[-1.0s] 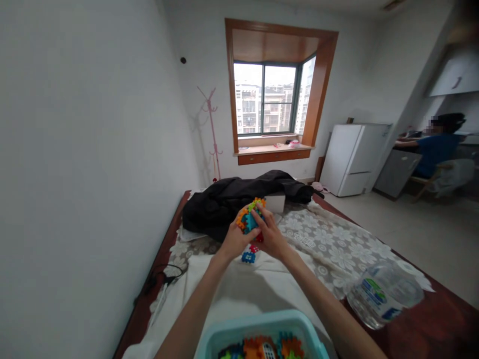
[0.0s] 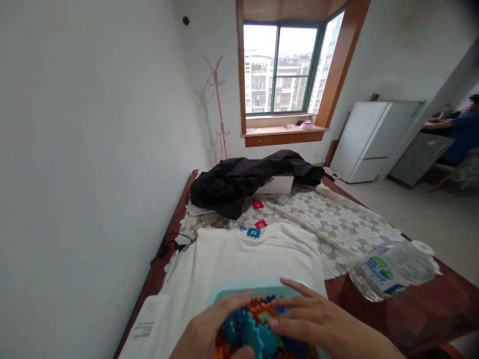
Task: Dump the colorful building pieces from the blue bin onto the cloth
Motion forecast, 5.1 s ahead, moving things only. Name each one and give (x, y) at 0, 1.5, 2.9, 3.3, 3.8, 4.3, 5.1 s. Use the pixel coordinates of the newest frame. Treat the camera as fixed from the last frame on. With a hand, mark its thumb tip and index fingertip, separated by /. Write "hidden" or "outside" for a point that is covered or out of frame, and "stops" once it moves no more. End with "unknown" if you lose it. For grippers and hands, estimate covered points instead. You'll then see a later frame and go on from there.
bunch of colorful building pieces: (253, 329) hidden (266, 311) stops
small cluster of blue, red and purple pieces: (254, 230) (239, 221) (266, 278) hidden hidden hidden hidden
white cloth: (247, 269) (247, 269) (247, 269) (247, 269) (259, 259) (254, 265) (257, 269)
left hand: (248, 354)/(250, 300) (240, 219)/(241, 217) (255, 249)/(258, 233) (252, 233)/(254, 223) (253, 232)/(253, 220) (259, 241)/(259, 225) (267, 249)/(272, 250)
right hand: outside/(272, 332) (251, 211)/(252, 202) (256, 293)/(252, 270) (278, 278)/(261, 262) (287, 235)/(283, 224) (283, 242)/(278, 241) (284, 242)/(281, 246)

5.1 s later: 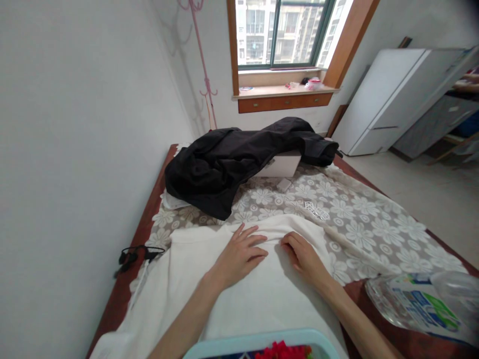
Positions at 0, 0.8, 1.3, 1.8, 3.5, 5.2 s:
light blue plastic bin: (263, 348) (263, 348) outside outside (271, 235) (265, 211)
bunch of colorful building pieces: (273, 353) (273, 353) hidden hidden (268, 232) (258, 237)
white cloth: (251, 294) (235, 302) (245, 296) (247, 315) outside outside
left hand: (264, 259)/(269, 258) (261, 242)/(263, 244) (240, 230)/(246, 222) (287, 291)/(281, 247) (229, 207)/(239, 201) (221, 210)/(232, 186)
right hand: (284, 245)/(281, 250) (284, 260)/(282, 267) unknown

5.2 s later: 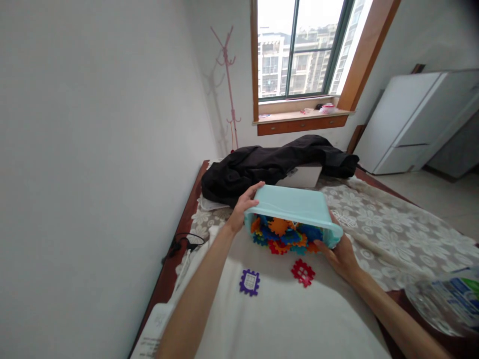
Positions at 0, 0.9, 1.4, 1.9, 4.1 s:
bunch of colorful building pieces: (286, 235) (282, 283) (282, 280) (282, 261) (290, 246)
left hand: (258, 201)/(265, 184) (268, 202)/(266, 194) (268, 200)/(263, 191) (268, 203)/(263, 185) (305, 274)/(296, 275)
right hand: (315, 239)/(322, 217) (315, 251)/(330, 214) outside (262, 297)/(247, 290) unknown

